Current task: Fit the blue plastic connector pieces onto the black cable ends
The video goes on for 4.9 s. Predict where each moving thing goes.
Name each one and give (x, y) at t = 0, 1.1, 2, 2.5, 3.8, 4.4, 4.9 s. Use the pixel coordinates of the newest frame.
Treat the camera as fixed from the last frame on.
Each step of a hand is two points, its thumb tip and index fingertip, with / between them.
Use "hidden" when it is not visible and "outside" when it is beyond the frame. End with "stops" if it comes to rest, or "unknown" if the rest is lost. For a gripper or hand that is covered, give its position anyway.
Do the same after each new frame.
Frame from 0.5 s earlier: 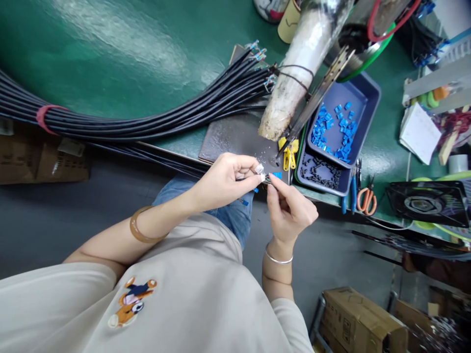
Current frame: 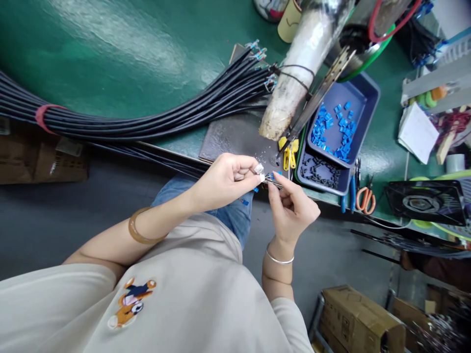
black cable with metal and blue connector end: (261, 176) (261, 172) (264, 175) (266, 163) (270, 156) stops
left hand: (265, 179)/(255, 186) (265, 174)/(257, 185) (265, 177)/(262, 184) (265, 165)/(263, 173) (267, 157)/(265, 167) (268, 158)/(266, 167) (268, 163)/(263, 171)
right hand: (271, 185)/(274, 174) (268, 191)/(266, 178) (307, 187)/(317, 180) (276, 182)/(279, 184) (278, 175)/(282, 177) stops

